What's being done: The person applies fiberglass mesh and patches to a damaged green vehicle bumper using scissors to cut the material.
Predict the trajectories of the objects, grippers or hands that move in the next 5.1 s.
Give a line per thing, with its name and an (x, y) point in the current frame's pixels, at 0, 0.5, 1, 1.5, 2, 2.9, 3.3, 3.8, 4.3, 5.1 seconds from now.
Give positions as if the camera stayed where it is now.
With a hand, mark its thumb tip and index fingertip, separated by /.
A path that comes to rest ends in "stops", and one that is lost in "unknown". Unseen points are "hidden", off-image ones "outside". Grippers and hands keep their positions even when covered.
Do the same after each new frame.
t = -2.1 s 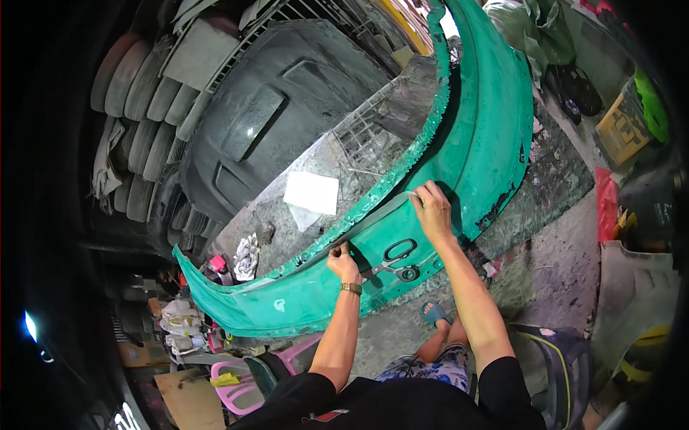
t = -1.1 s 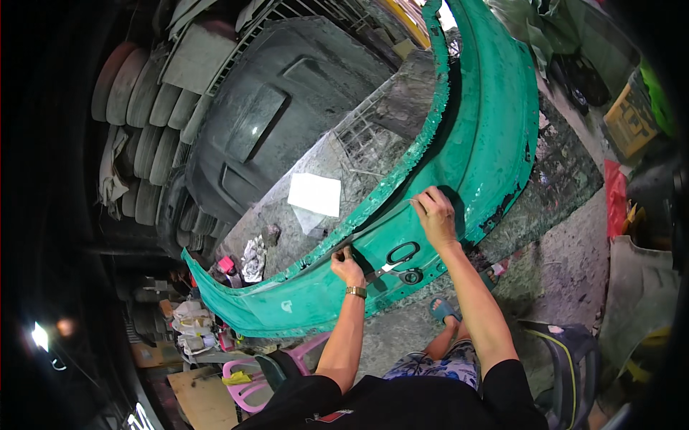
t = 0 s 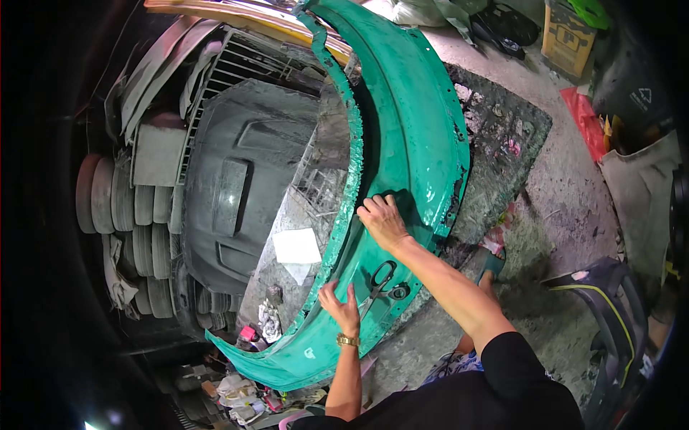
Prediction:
large black-handled scissors: (378, 290) (378, 290) (378, 290) (378, 290) (378, 290) (378, 290) (378, 290) (376, 290) (427, 257) (396, 196)
long translucent fiberglass strip: (344, 256) (346, 251) (344, 257) (337, 271) stops
left hand: (350, 285)/(337, 284) (342, 263)/(317, 236) (373, 328)/(366, 312) (376, 342)/(373, 330) (374, 357)/(371, 347) (373, 372)/(370, 364) (370, 366)/(368, 374) (365, 362)/(370, 369) (376, 318)/(383, 316) (406, 224)/(398, 218)
right hand: (366, 216)/(365, 216) (363, 216)/(363, 213) (357, 250)/(357, 227) (364, 248)/(364, 220) (352, 267)/(356, 240) (333, 306)/(332, 291) (422, 326)/(419, 315) (402, 281)/(389, 274) (456, 258)/(453, 244) (434, 206)/(434, 160)

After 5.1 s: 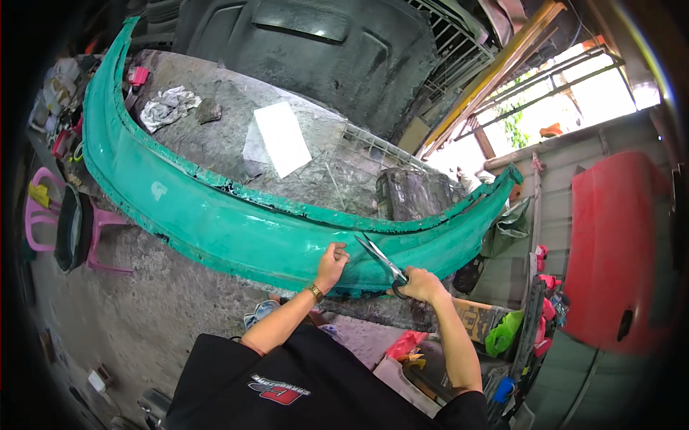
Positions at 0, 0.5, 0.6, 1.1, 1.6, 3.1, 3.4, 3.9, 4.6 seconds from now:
large black-handled scissors: (386, 263) (389, 259) (394, 262) (404, 261) (403, 259) (402, 255) (404, 252) (397, 247) (393, 243)
left hand: (344, 257)/(345, 246) (348, 249)/(346, 244) (348, 247)/(346, 243) (368, 268)/(366, 264) (357, 260)/(351, 247) (355, 225)/(354, 230) stops
right hand: (390, 295)/(410, 280) (395, 282)/(412, 275) (399, 284)/(414, 277) (414, 278)/(424, 270) (410, 276)/(425, 267) (413, 272)/(427, 263) (418, 267)/(431, 261) (409, 258)/(422, 252) (403, 254)/(417, 246)

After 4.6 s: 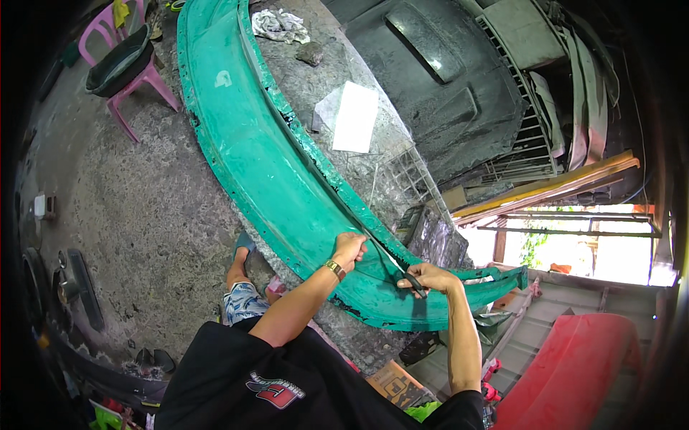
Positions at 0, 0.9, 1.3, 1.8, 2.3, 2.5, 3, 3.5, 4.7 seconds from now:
large black-handled scissors: (398, 268) (378, 319) (343, 308) (304, 287) (285, 241) (274, 217) (243, 139) (257, 127) (264, 107)
left hand: (365, 237)/(364, 240) (399, 186)/(421, 172) (312, 238)/(337, 225) (270, 224)/(268, 221) (213, 204)/(212, 200) (207, 154)/(205, 150) (261, 64)/(275, 56) (269, 82)/(273, 80) (259, 68)/(278, 63)
right hand: (399, 285)/(413, 286) (370, 350)/(375, 345) (322, 338)/(332, 337) (298, 321)/(308, 317) (271, 279)/(289, 279) (258, 256)/(280, 255) (219, 168)/(244, 168) (237, 159)/(256, 161) (257, 137)/(270, 127)

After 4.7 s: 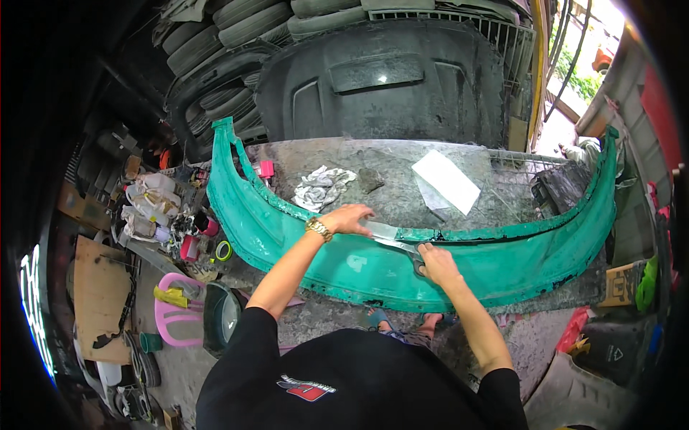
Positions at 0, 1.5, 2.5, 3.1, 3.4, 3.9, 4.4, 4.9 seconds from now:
large black-handled scissors: (404, 247) (384, 239) (378, 238) (377, 237) (372, 235) (370, 235) (361, 234) (368, 275)
short translucent fiberglass strip: (377, 229) (369, 228) (363, 228) (366, 225) (367, 224) (365, 221) (361, 221) (321, 189)
left hand: (371, 234)/(374, 216) (343, 224)/(343, 219) (336, 220)/(336, 216) (331, 217)/(331, 213) (326, 216)/(327, 212) (326, 217)/(327, 213) (324, 218)/(325, 214) (293, 224)/(293, 220)
right hand: (423, 267)/(423, 253) (402, 262)/(404, 248) (393, 261)/(394, 246) (392, 259)/(393, 245) (386, 258)/(387, 243) (383, 255)/(384, 241) (373, 250)/(371, 238) (393, 288)/(392, 277)

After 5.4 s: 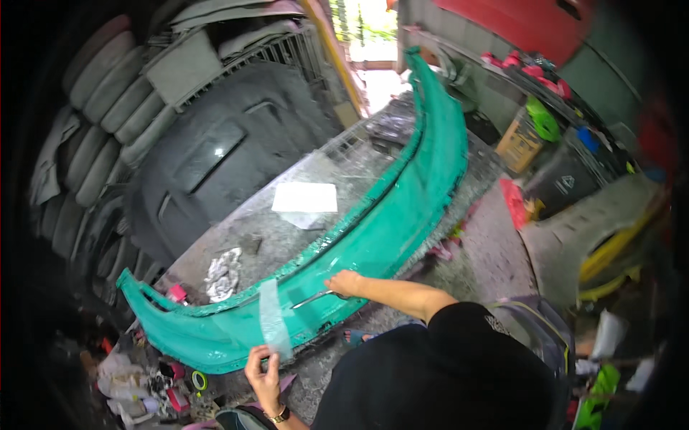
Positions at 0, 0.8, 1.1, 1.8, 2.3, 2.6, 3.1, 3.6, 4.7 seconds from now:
short translucent fiberglass strip: (273, 319) (346, 325) (323, 331) (273, 340) (257, 333) (254, 337) (222, 338) (187, 320) (187, 304)
left hand: (276, 355)/(271, 355) (355, 346)/(358, 351) (322, 351)/(329, 358) (265, 343)/(270, 338) (236, 341)/(240, 341) (231, 343)/(235, 343) (206, 337)/(209, 336) (208, 332)/(212, 330) (218, 309)/(221, 309)
right hand: (341, 290)/(335, 284) (366, 295)/(347, 287) (336, 333)/(315, 330) (280, 346)/(284, 343) (286, 334)/(288, 330) (277, 337)/(280, 331) (237, 345)/(238, 334) (164, 309)/(169, 310) (170, 306)/(170, 302)

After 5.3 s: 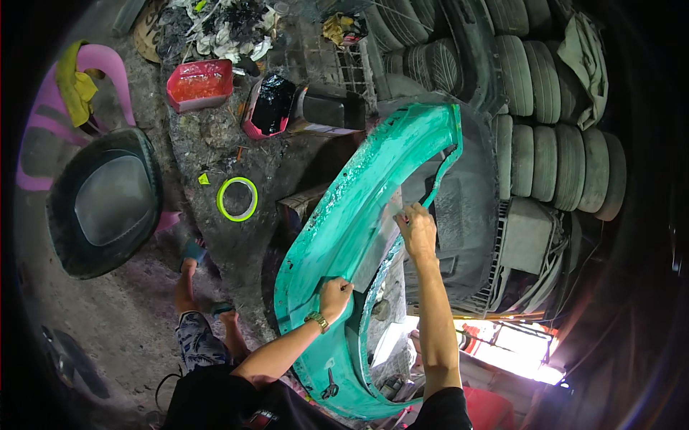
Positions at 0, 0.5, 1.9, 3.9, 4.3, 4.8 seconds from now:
short translucent fiberglass strip: (379, 242) (378, 246) (378, 250) (359, 234) stops
left hand: (353, 284)/(349, 291) (355, 285)/(351, 290) (354, 317)/(354, 287) (378, 227)/(375, 224) (309, 345)/(300, 348) (357, 395)/(347, 392)
right hand: (398, 219)/(404, 217) (401, 217)/(405, 214) (400, 216)/(404, 211) (352, 405)/(356, 404) (317, 399)/(321, 397) (319, 404)/(322, 401)

